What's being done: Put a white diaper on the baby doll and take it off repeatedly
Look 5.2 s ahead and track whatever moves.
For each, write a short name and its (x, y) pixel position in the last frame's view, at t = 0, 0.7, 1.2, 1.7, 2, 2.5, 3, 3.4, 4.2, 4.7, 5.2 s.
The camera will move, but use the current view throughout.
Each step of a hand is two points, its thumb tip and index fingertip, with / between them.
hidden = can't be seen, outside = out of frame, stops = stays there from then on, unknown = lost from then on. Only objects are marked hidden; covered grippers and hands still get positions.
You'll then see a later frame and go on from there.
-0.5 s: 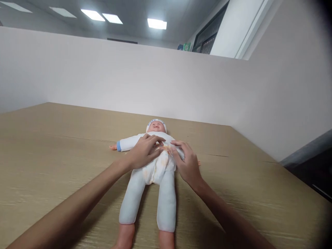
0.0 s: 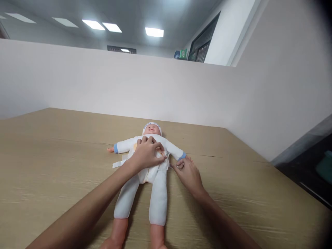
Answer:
left hand: (166, 156)/(163, 151) (167, 163)/(164, 151) (166, 163)/(163, 150) (166, 163)/(163, 150) (165, 162)/(162, 147) (128, 153)/(130, 148) (124, 160)/(118, 162) (123, 149)/(119, 158) (138, 138)/(140, 151) (139, 145)/(139, 143) (140, 146)/(140, 144)
right hand: (173, 163)/(178, 165) (172, 156)/(179, 162) (164, 151)/(170, 150) (166, 149)/(166, 150) (164, 167)/(160, 151) (161, 153)/(160, 139) (136, 146)/(133, 142) (136, 154)/(127, 161) (142, 135)/(145, 149) (143, 143)/(149, 148) (148, 147)/(150, 143)

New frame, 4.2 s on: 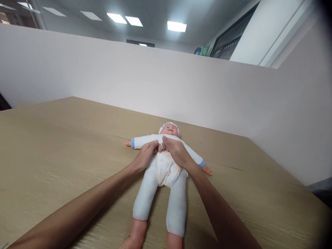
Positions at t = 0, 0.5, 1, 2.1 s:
left hand: (158, 139)/(158, 152) (157, 145)/(157, 143) (158, 147)/(157, 144) (161, 181)/(152, 183)
right hand: (164, 136)/(164, 151) (163, 145)/(168, 150) (166, 149)/(168, 145) (173, 187)/(173, 191)

